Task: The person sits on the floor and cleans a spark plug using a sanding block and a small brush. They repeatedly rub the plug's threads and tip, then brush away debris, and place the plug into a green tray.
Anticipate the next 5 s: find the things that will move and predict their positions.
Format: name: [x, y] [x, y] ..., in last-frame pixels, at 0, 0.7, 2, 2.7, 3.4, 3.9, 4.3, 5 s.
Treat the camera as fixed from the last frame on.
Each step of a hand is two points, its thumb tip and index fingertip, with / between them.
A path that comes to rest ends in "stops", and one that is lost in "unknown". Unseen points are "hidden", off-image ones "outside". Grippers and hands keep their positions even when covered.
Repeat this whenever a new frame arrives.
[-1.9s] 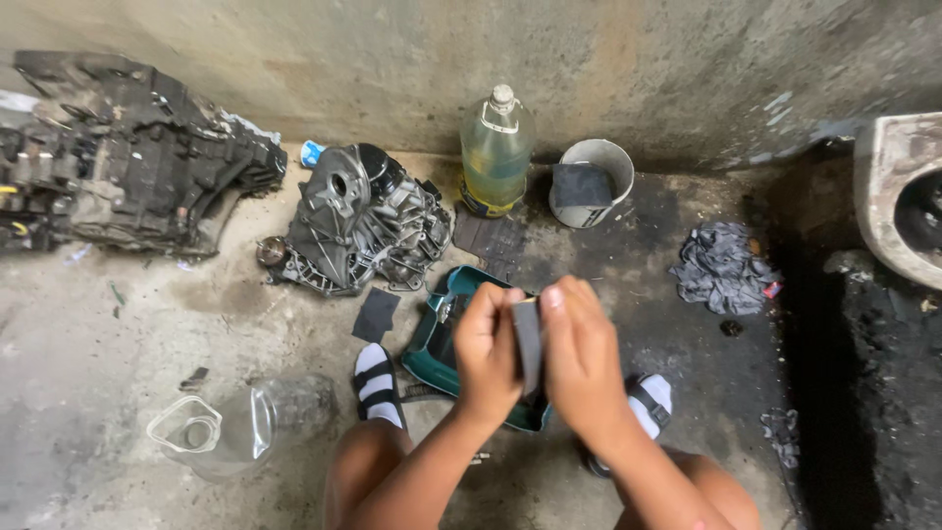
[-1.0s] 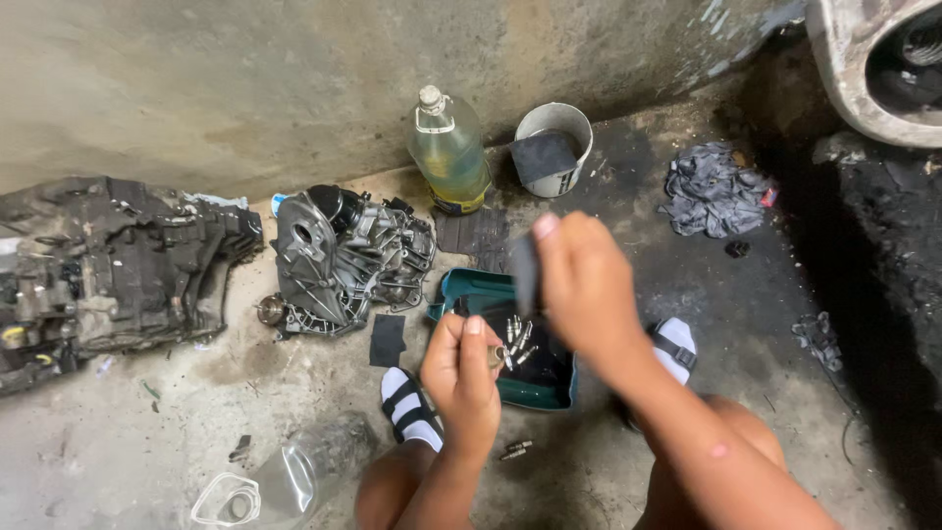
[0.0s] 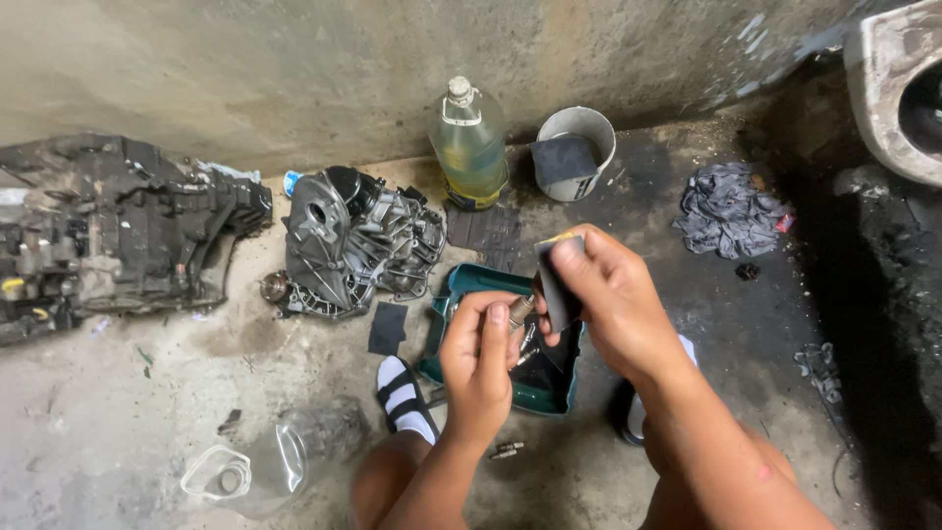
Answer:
spark plug: [517, 314] [542, 340] [537, 310] [555, 310] stops
folded gray sandpaper with yellow backing: [556, 286] [597, 318] [585, 343] [625, 314] [628, 310] [638, 302] stops
left hand: [503, 311]/[518, 307] [538, 358]/[524, 316] [538, 334]/[520, 293] [547, 330]/[533, 299] [546, 326]/[529, 297] [546, 325]/[529, 299] stops
right hand: [562, 247]/[547, 260] [570, 339]/[558, 312] [561, 308]/[524, 303] [561, 327]/[557, 296] [565, 318]/[559, 291] [581, 310]/[571, 288] [580, 305]/[573, 286] [587, 292]/[578, 286]

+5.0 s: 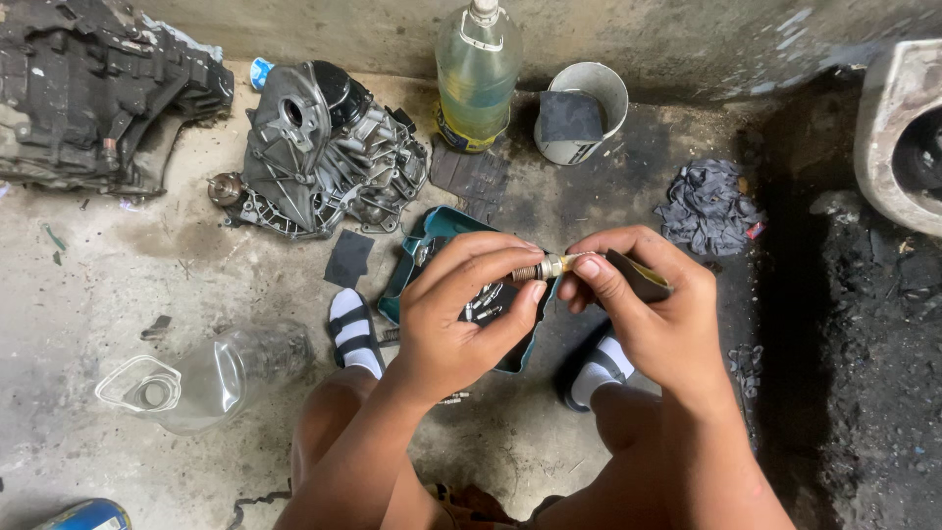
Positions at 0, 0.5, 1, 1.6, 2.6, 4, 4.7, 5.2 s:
spark plug: [551, 268] [547, 271] [548, 268] [549, 271] [550, 270] [526, 265] [476, 249] [549, 284]
folded gray sandpaper with yellow backing: [636, 278] [631, 278] [639, 275] [637, 273] [633, 278] [593, 291] [604, 283] [624, 284]
left hand: [537, 283]/[532, 253] [534, 286]/[529, 254] [534, 283]/[528, 251] [540, 287]/[534, 256] [536, 288]/[530, 255] [521, 275]/[519, 251] [466, 235]/[495, 220] [525, 286]/[552, 269]
right hand: [585, 264]/[576, 255] [582, 256]/[567, 258] [586, 269]/[578, 257] [584, 260]/[578, 251] [577, 274]/[575, 264] [554, 266]/[543, 280] [568, 281]/[564, 265] [606, 275]/[599, 265]

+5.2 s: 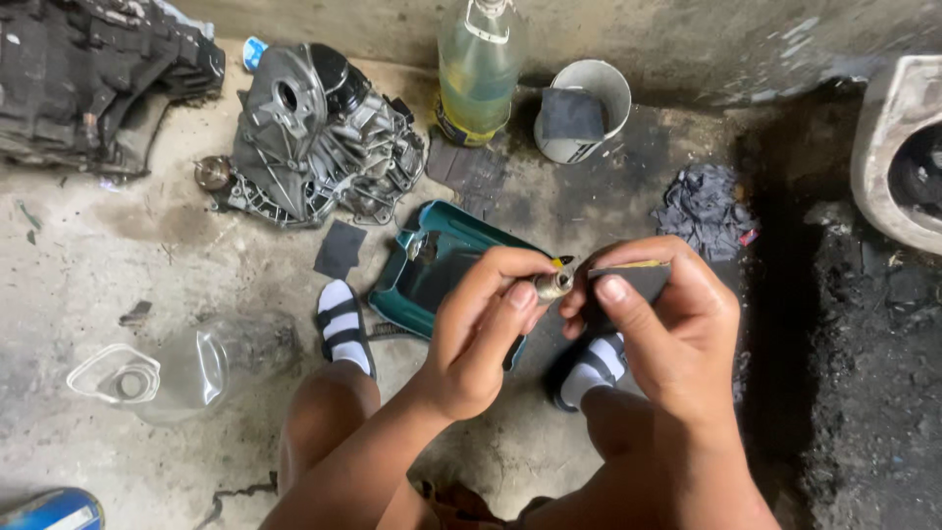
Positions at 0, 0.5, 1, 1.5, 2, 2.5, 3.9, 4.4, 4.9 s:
spark plug: [549, 287] [544, 292] [541, 293] [540, 279] [540, 281] [543, 288] [546, 309] [544, 322] [551, 335]
folded gray sandpaper with yellow backing: [626, 290] [600, 314] [585, 322] [585, 321] [597, 322] [595, 322] [595, 324] [597, 328] [614, 299]
left hand: [525, 287]/[552, 271] [516, 283]/[543, 277] [509, 289]/[538, 279] [510, 282]/[546, 281] [513, 272]/[542, 277] [519, 287]/[552, 291] [532, 303]/[543, 294] [538, 324]/[545, 301] [534, 317]/[544, 318]
right hand: [608, 280]/[601, 270] [581, 299]/[570, 296] [573, 292]/[556, 297] [579, 278]/[564, 293] [591, 279]/[580, 288] [590, 278]/[579, 290] [571, 292]/[577, 305] [570, 304]/[578, 311] [581, 274]/[590, 285]

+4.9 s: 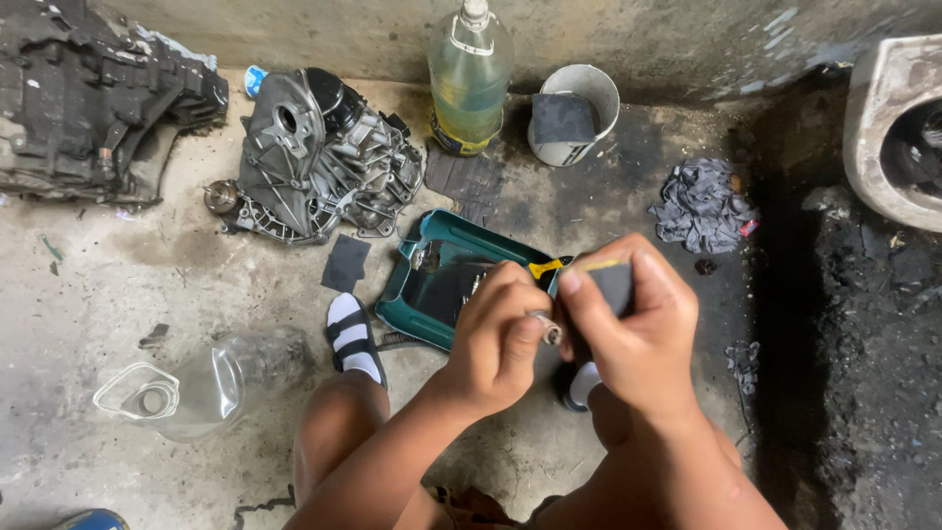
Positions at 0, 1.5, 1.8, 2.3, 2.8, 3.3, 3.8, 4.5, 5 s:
spark plug: [548, 330] [535, 279] [527, 283] [506, 308] [515, 316] [526, 314] [535, 308] [524, 295] [525, 308]
folded gray sandpaper with yellow backing: [606, 291] [607, 296] [589, 296] [577, 308] [575, 323] [580, 312] [579, 303] [570, 297] [580, 316]
left hand: [530, 313]/[541, 314] [514, 279]/[531, 266] [506, 275]/[534, 282] [483, 271]/[518, 308] [494, 277]/[522, 304] [514, 268]/[501, 300] [524, 256]/[505, 289] [507, 259]/[506, 266] [506, 250]/[502, 287]
right hand: [573, 270]/[582, 279] [590, 263]/[592, 271] [574, 274]/[568, 272] [556, 291]/[552, 289] [544, 306]/[548, 315] [550, 309]/[547, 304] [556, 310]/[556, 294] [540, 293]/[538, 291] [542, 305]/[536, 295]

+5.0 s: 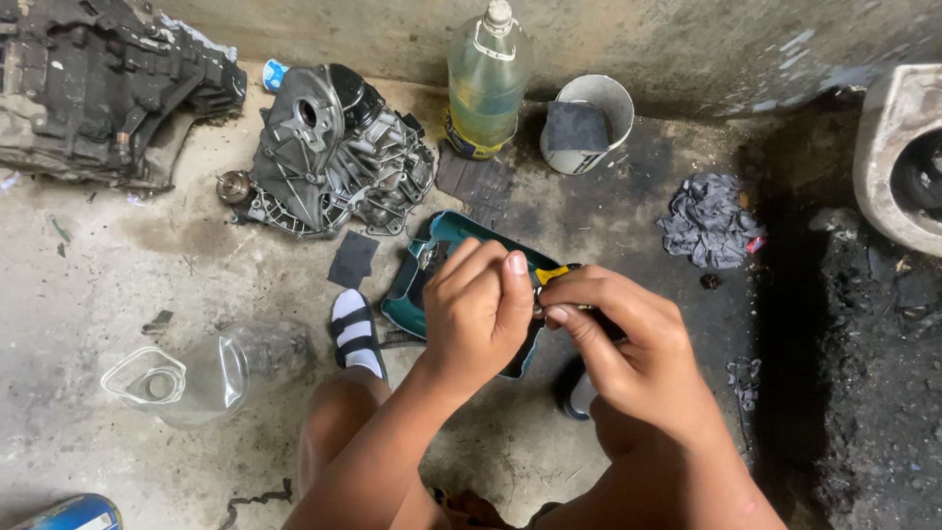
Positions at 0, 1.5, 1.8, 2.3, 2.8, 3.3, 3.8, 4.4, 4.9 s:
spark plug: [537, 312] [524, 301] [527, 301] [524, 292] [522, 304] hidden hidden [529, 298] [526, 288]
folded gray sandpaper with yellow backing: [593, 322] [573, 314] [579, 310] [585, 308] [577, 314] [574, 311] [577, 309] [580, 296] [557, 291]
left hand: [522, 254]/[515, 290] [515, 274]/[508, 272] [513, 270]/[509, 279] [514, 262]/[514, 265] [502, 268]/[495, 285] [519, 269]/[502, 288] [537, 252]/[514, 293] [519, 249]/[508, 273] [516, 234]/[502, 273]
right hand: [555, 310]/[550, 300] [541, 308]/[541, 300] [546, 305]/[543, 297] [548, 300]/[545, 294] [542, 312]/[536, 299] [546, 309]/[541, 299] [555, 306]/[549, 288] [548, 293]/[544, 286] [540, 291]/[531, 271]

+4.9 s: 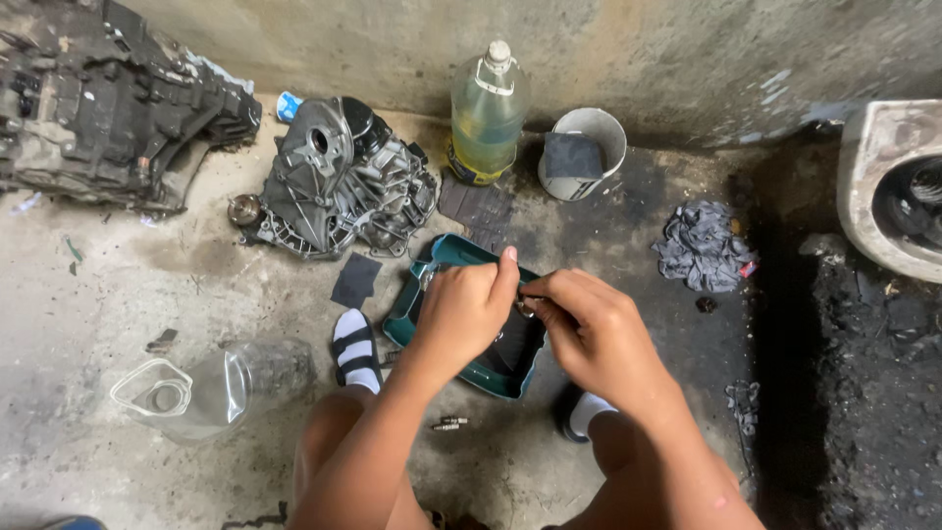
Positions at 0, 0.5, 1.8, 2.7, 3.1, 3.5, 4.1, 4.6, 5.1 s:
spark plug: [524, 306] hidden hidden [521, 332] [525, 336] [529, 335] [533, 327] [519, 277] [540, 278]
folded gray sandpaper with yellow backing: [553, 308] [560, 305] hidden [578, 317] [580, 321] [596, 308] [588, 313] [599, 288] [599, 292]
left hand: [515, 254]/[501, 293] [511, 268]/[495, 294] [511, 258]/[499, 298] [501, 291]/[506, 312] [511, 297]/[511, 312] [516, 298]/[511, 312] [523, 289]/[515, 304] [514, 281]/[526, 267] [537, 290]/[545, 261]
right hand: [538, 308]/[529, 289] [533, 301]/[531, 309] [556, 328]/[531, 302] [563, 312]/[554, 308] [568, 314]/[558, 309] [566, 304]/[566, 308] [609, 276]/[562, 285] [581, 279]/[574, 263] [573, 288]/[572, 276]

